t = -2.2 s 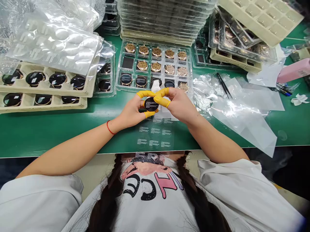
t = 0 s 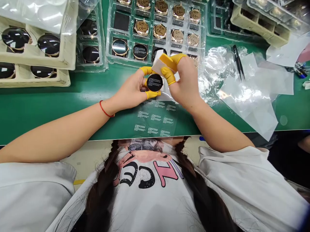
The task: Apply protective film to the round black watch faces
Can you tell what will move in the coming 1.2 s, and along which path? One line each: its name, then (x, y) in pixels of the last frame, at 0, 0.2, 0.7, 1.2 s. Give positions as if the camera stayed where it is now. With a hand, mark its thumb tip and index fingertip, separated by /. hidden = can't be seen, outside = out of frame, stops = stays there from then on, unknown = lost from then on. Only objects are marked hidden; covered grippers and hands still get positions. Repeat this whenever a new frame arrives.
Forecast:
small white and yellow scraper: (164, 63) (159, 74) (156, 96) (162, 84)
right hand: (162, 68)/(161, 67) (164, 75)/(158, 75) (160, 94)/(153, 93) (167, 84)/(162, 81)

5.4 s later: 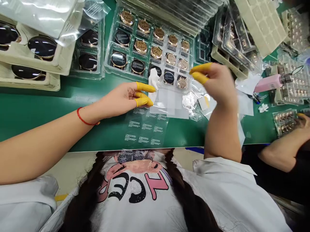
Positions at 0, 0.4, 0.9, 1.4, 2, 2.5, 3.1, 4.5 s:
round black watch with rose-gold case: (182, 82) (185, 82) (149, 93) (153, 98) (155, 96) (148, 94) (148, 93) (147, 90)
crumpled white wiping cloth: (154, 79) (154, 79) (154, 79) (154, 79) (154, 79) (154, 79) (157, 82) (161, 73)
left hand: (152, 103)/(155, 92) (156, 103)/(158, 95) (154, 105)/(153, 85) (154, 111)/(155, 78) (160, 114)/(159, 84) (157, 106)/(153, 86) (157, 105)/(152, 86) (156, 100)/(148, 80)
right hand: (193, 76)/(193, 70) (182, 82)/(185, 78) (154, 100)/(147, 95) (154, 103)/(153, 85) (153, 92)/(157, 84) (187, 77)/(186, 75) (154, 80)/(153, 80) (159, 73)/(159, 71)

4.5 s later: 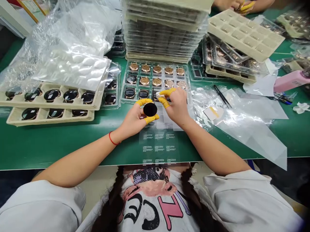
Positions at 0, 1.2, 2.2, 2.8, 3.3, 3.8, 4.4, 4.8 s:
round black watch with rose-gold case: (150, 110) (140, 101) (155, 114) stops
clear sheet of printed protective films: (159, 145) (155, 135) (158, 146) stops
left hand: (158, 116)/(151, 101) (149, 104)/(149, 99) (161, 126)/(158, 107) stops
right hand: (159, 95)/(159, 93) (161, 106)/(163, 101) (159, 108)/(163, 111) (157, 110)/(160, 112) (157, 110)/(161, 112) (157, 110)/(161, 112) (156, 110)/(161, 112) (159, 109)/(161, 108)

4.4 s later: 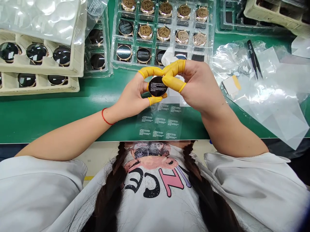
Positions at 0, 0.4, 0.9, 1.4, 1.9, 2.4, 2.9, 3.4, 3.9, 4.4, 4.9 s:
round black watch with rose-gold case: (157, 86) (158, 84) (159, 88) (157, 89) (157, 88) (158, 90) (159, 88) (149, 78) (153, 82) (159, 79) (159, 81)
small white and yellow scraper: (232, 84) (232, 84) (238, 83) (163, 85) (162, 70) (163, 99) (234, 80) (226, 83) stops
round clear film with white text: (157, 86) (158, 84) (159, 88) (157, 90) (158, 88) (158, 90) (160, 88) (151, 77) (155, 81) (159, 79) (158, 81)
left hand: (166, 101)/(163, 75) (166, 100)/(162, 74) (163, 102)/(163, 80) (163, 102)/(163, 80) (164, 102)/(162, 80) (163, 104)/(163, 81) (164, 102)/(162, 80) (160, 89)/(155, 69) (162, 95)/(160, 69) (166, 93)/(158, 70) (169, 94)/(160, 70)
right hand: (160, 77)/(166, 81) (163, 75)/(167, 75) (223, 90)/(239, 82) (164, 90)/(160, 83) (167, 74)/(162, 71) (169, 97)/(162, 96) (231, 78)/(239, 71) (162, 92)/(159, 83) (158, 94)/(161, 91) (156, 93)/(156, 89) (162, 93)/(160, 92)

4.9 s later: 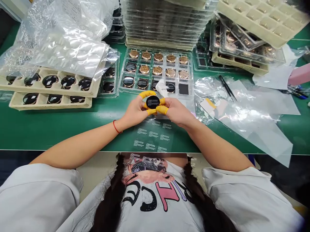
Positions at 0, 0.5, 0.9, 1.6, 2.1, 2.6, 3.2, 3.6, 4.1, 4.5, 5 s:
round black watch with rose-gold case: (153, 102) (155, 104) (193, 78) (183, 88) stops
round black watch with rose-gold case: (183, 74) (183, 74) (183, 74) (184, 72) (150, 100) (149, 104) (145, 101) (147, 99) (146, 100) (148, 100) (145, 98)
crumpled white wiping cloth: (161, 87) (161, 87) (161, 87) (161, 87) (161, 87) (161, 87) (163, 87) (157, 91) (150, 95) (154, 86) (158, 88)
round clear film with white text: (153, 102) (155, 104) (192, 78) hidden hidden hidden hidden hidden hidden hidden hidden
left hand: (160, 111)/(154, 94) (160, 114)/(157, 96) (156, 110)/(156, 95) (155, 109)/(157, 102) (154, 109)/(149, 88) (155, 111)/(154, 96) (152, 110)/(149, 95) (152, 111)/(150, 94) (153, 109)/(150, 92) (154, 110)/(149, 94) (152, 105)/(143, 89)
right hand: (156, 111)/(154, 110) (154, 105)/(153, 103) (186, 79)/(187, 74) (181, 71)/(183, 69) (150, 101)/(149, 95) (154, 99)/(153, 100) (168, 83)/(169, 79) (154, 96)/(155, 96) (148, 102)/(146, 102) (150, 93)/(150, 92) (157, 98)/(154, 92)

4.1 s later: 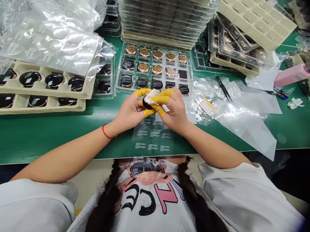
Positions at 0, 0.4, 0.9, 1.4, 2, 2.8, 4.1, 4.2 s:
round black watch with rose-gold case: (148, 102) (150, 103) (149, 100) (137, 90) (139, 96) (139, 95) (153, 107) (153, 107)
crumpled white wiping cloth: (152, 97) (155, 87) (159, 89) stops
left hand: (156, 112)/(153, 94) (157, 113)/(151, 96) (157, 109)/(146, 91) (149, 97)/(140, 88) (153, 106)/(147, 99) (152, 105)/(143, 92) (158, 116)/(155, 100) (158, 116)/(155, 100)
right hand: (152, 104)/(148, 104) (152, 94)/(152, 93) (160, 100)/(156, 93) (157, 103)/(155, 99) (153, 107)/(155, 103) (153, 109)/(155, 108) (154, 100)/(158, 103) (154, 100)/(158, 103)

